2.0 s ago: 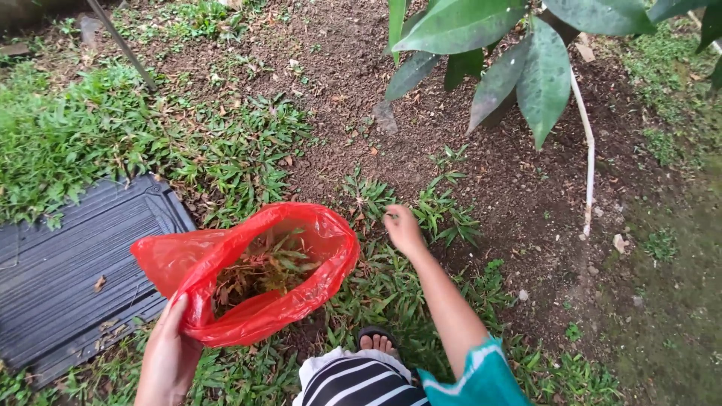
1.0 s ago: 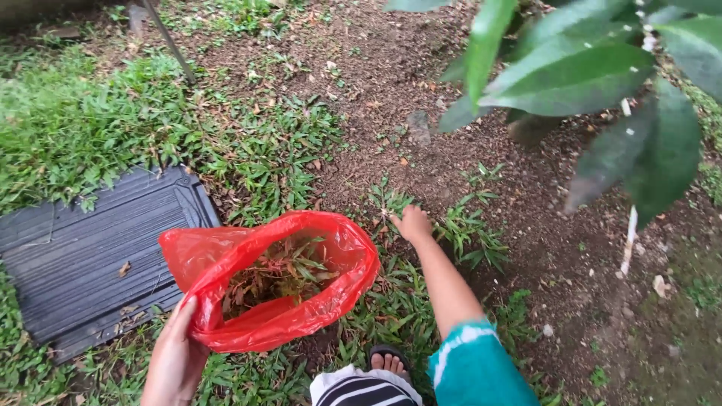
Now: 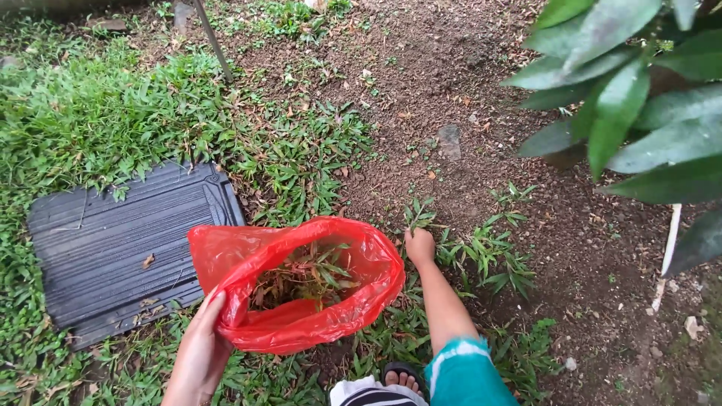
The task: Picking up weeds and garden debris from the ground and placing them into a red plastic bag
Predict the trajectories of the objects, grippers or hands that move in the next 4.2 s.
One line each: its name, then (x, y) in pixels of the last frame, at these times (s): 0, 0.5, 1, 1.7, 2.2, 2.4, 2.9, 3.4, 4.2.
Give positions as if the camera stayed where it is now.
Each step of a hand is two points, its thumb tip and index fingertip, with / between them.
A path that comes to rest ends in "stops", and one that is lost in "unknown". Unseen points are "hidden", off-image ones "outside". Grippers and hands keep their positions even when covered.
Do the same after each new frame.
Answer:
red plastic bag: (299, 284) (299, 281) (287, 293) (282, 300) (252, 280) (254, 274) (239, 281) (251, 280) (285, 276)
small green weed clump: (419, 217) (457, 262) (435, 214) (296, 291) hidden hidden hidden hidden hidden
left hand: (225, 298)/(236, 280) (223, 293)/(234, 273) (203, 305)/(215, 283) (197, 307)/(209, 282) (134, 309)/(154, 287) (126, 309)/(138, 280) (116, 308)/(131, 295) (135, 309)/(148, 285) (185, 301)/(200, 276)
right hand: (406, 228)/(412, 243) (445, 275)/(445, 292) (431, 196)/(432, 197) (288, 266)/(301, 272) (337, 222)/(335, 232) (395, 187)/(382, 181) (414, 297)/(417, 289) (426, 276)/(431, 291) (450, 298)/(458, 315)

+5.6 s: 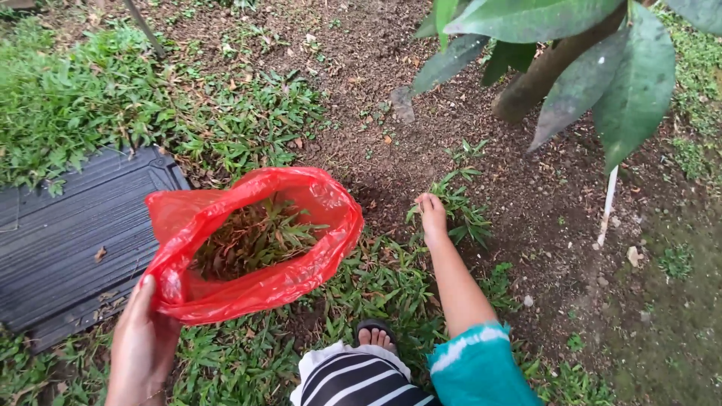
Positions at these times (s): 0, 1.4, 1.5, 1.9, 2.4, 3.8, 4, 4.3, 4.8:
red plastic bag: (255, 245) (279, 251) (273, 252) (267, 257) (271, 266) (291, 240) (296, 236) (278, 244) (179, 309)
long leafy weed clump: (455, 208) (461, 213) (474, 220) (461, 217) (444, 214) (402, 258) (312, 276) (246, 255) hidden
left hand: (155, 283)/(168, 263) (203, 269)/(213, 258) (199, 273)/(210, 261) (198, 272)/(205, 260) (200, 272)/(207, 260) (171, 276)/(180, 250) (168, 279)/(181, 252) (118, 298)/(128, 268) outside
right hand: (426, 196)/(416, 202) (439, 222)/(446, 217) (453, 229)/(460, 223) (465, 227)/(467, 228) (467, 221)/(460, 230) (438, 278)/(436, 273) (367, 283)/(366, 282) (271, 235)/(280, 210) (145, 281)/(141, 266)

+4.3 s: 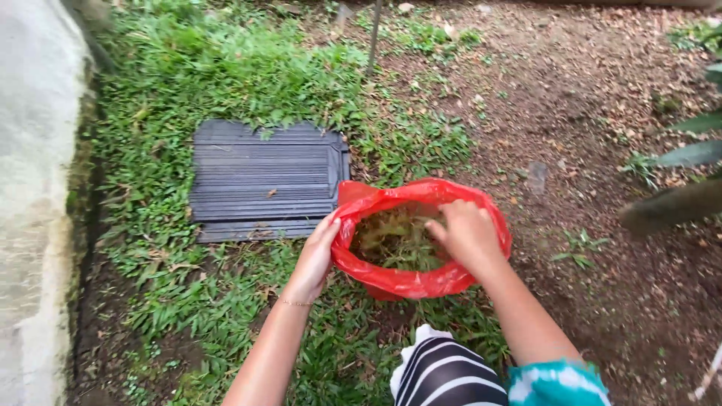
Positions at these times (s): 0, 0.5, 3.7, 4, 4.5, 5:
red plastic bag: (415, 239) (331, 253) (223, 231) (223, 231) (213, 243) (132, 185)
left hand: (340, 219)/(341, 204) (225, 251)/(230, 228) unknown
right hand: (431, 227)/(442, 212) (360, 216)/(357, 205) (332, 312)/(323, 305) (296, 218)/(268, 174) (264, 210)/(271, 214) (187, 84)/(184, 109)

